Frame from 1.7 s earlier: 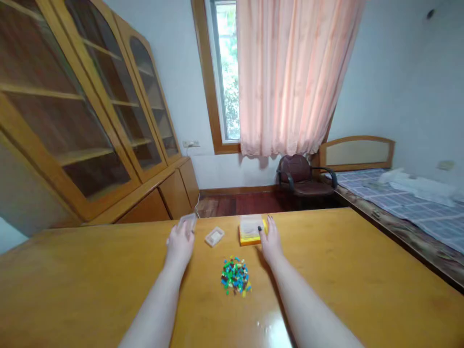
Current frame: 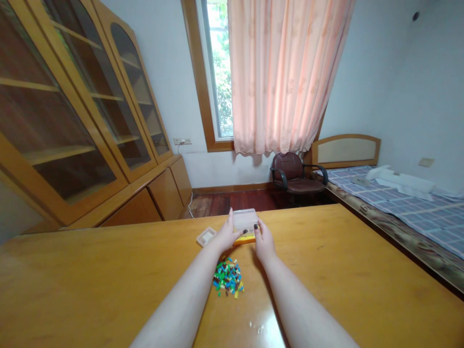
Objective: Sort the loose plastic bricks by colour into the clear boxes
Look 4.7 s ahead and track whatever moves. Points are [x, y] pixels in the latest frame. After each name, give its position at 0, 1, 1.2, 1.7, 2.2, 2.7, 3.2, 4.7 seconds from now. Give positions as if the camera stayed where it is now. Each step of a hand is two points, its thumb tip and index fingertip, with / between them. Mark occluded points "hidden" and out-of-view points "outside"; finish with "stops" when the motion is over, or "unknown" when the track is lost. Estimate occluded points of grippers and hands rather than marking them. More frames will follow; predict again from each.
yellow cardboard box: [244, 236] [240, 233] [238, 232] [238, 232] [238, 232] [231, 236] [227, 248] [224, 254]
clear plastic box: [245, 217] [237, 216] [237, 216] [237, 216] [237, 216] [228, 218] [224, 228] [228, 229]
clear plastic box: [245, 225] [245, 225] [245, 225] [245, 225] [245, 225] [225, 226] [218, 241] [228, 236]
clear plastic box: [245, 231] [245, 231] [245, 231] [245, 231] [245, 231] [225, 233] [216, 250] [224, 249]
small clear box with white label: [207, 237] [208, 235] [209, 235] [236, 206] [237, 210] [227, 212] [224, 222] [227, 224]
right hand: [256, 226]/[255, 217] [254, 226]/[254, 219] [252, 227]/[251, 220] [253, 226]/[251, 220] [253, 226]/[252, 221] [243, 233]/[242, 224] [244, 240]/[239, 234] [250, 273]/[257, 253]

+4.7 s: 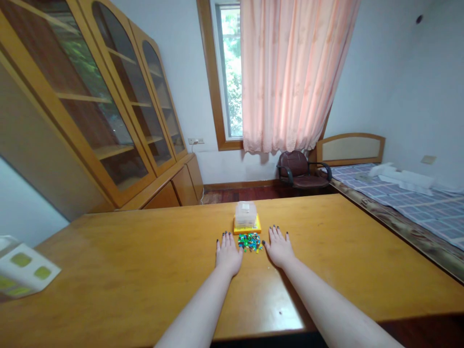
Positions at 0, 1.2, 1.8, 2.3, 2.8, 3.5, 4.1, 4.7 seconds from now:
clear plastic box: [246, 211] [246, 211] [246, 212] [245, 212] [238, 215] [217, 221] stops
clear plastic box: [246, 217] [246, 217] [246, 218] [245, 219] [238, 220] [218, 227] stops
small clear box with white label: [246, 206] [246, 206] [245, 209] [245, 208] [236, 210] [214, 218] [213, 219] [194, 222]
left hand: [241, 248]/[231, 235] [224, 222]/[226, 220] [238, 220]/[230, 210] unknown
right hand: [264, 242]/[269, 229] [277, 218]/[272, 218] [259, 217]/[258, 212] [253, 219]/[251, 213] [247, 226]/[246, 215] [247, 226]/[247, 215] [249, 224]/[248, 215] [250, 222]/[251, 214]

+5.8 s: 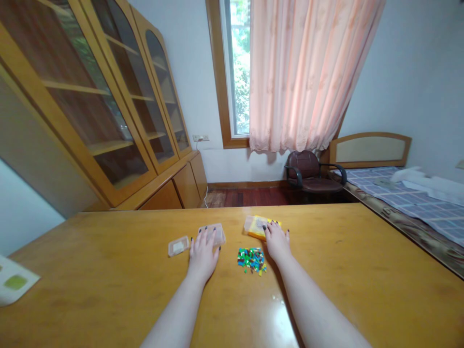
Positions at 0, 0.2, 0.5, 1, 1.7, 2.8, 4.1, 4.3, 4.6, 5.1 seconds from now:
yellow cardboard box: [264, 228] [273, 228] [281, 229] [286, 228] stops
clear plastic box: [212, 233] [212, 233] [212, 233] [216, 232] [234, 226] [234, 222] [236, 220] stops
clear plastic box: [213, 239] [213, 239] [213, 239] [211, 239] [209, 240] [208, 229] [211, 227] stops
clear plastic box: [254, 224] [264, 223] [270, 221] [251, 232] [256, 230] [259, 221] stops
left hand: [214, 248]/[214, 231] [214, 245]/[211, 229] [214, 244]/[212, 229] [218, 243]/[217, 230] [238, 233]/[236, 222] [234, 235]/[229, 225] [214, 235]/[204, 225] [221, 232]/[212, 223] [235, 235]/[233, 223] [242, 238]/[239, 224]
right hand: [266, 227]/[265, 225] [278, 225]/[277, 225] [273, 227]/[278, 217] [254, 238]/[250, 228] [270, 226]/[274, 222] [266, 227]/[275, 219] [260, 229]/[265, 220] [258, 231]/[261, 222] [253, 236]/[255, 225] [254, 237]/[256, 225]

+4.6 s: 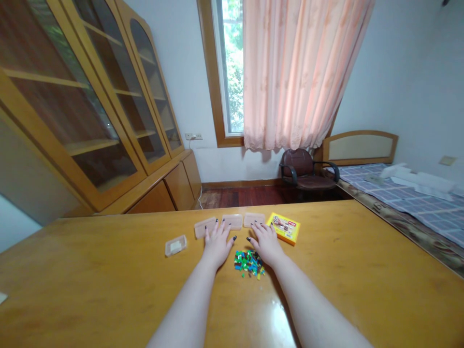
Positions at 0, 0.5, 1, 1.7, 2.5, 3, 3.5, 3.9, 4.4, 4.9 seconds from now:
small clear box with white label: [175, 246] [175, 246] [175, 246] [175, 246] [175, 246] [179, 246] [182, 246] stops
left hand: [232, 237]/[229, 224] [239, 240]/[235, 225] [239, 240]/[235, 226] [237, 239]/[233, 225] [222, 231]/[213, 222] [204, 240]/[189, 236] [212, 243]/[197, 233] [234, 236]/[228, 222] [229, 234]/[221, 222] [269, 274]/[262, 243]
right hand: [250, 237]/[252, 225] [252, 239]/[253, 226] [253, 237]/[254, 224] [266, 230]/[273, 219] [256, 233]/[258, 221] [257, 232]/[262, 221] [258, 232]/[264, 220] [256, 234]/[262, 220] [259, 231]/[262, 220] [263, 225]/[260, 225]

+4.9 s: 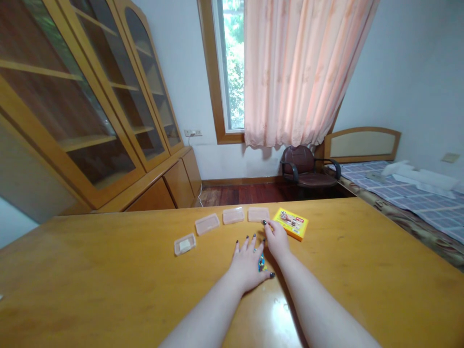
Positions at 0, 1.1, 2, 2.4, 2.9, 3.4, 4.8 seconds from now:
pile of small coloured plastic bricks: [259, 261] [251, 254] [249, 258] [250, 257] [256, 257] stops
left hand: [271, 273]/[264, 242] [239, 231]/[244, 237] [244, 228]/[250, 229] [236, 230]/[238, 232] [247, 241]/[251, 238] [255, 253]/[262, 245] [255, 251]/[258, 241]
right hand: [265, 223]/[262, 223] [256, 240]/[250, 239] [255, 251]/[250, 246] [256, 247]/[253, 246] [267, 237]/[264, 237] [273, 236]/[272, 237] [266, 244]/[268, 254]

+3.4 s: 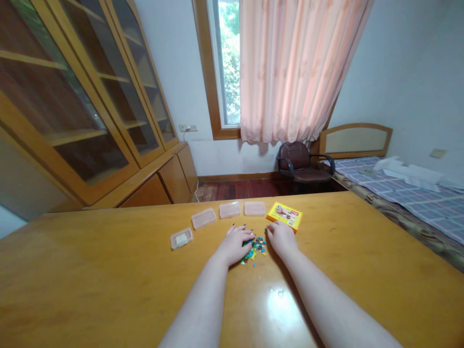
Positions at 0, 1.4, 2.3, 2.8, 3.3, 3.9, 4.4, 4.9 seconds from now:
left hand: [251, 245]/[258, 238] [251, 244]/[254, 234] [247, 242]/[253, 239] [240, 236]/[247, 233] stops
right hand: [268, 229]/[267, 230] [262, 236]/[263, 246] [262, 231]/[262, 242] [258, 236]/[261, 246] [257, 236]/[255, 238] [256, 238]/[252, 232] [254, 243]/[250, 238] [259, 238]/[254, 233]

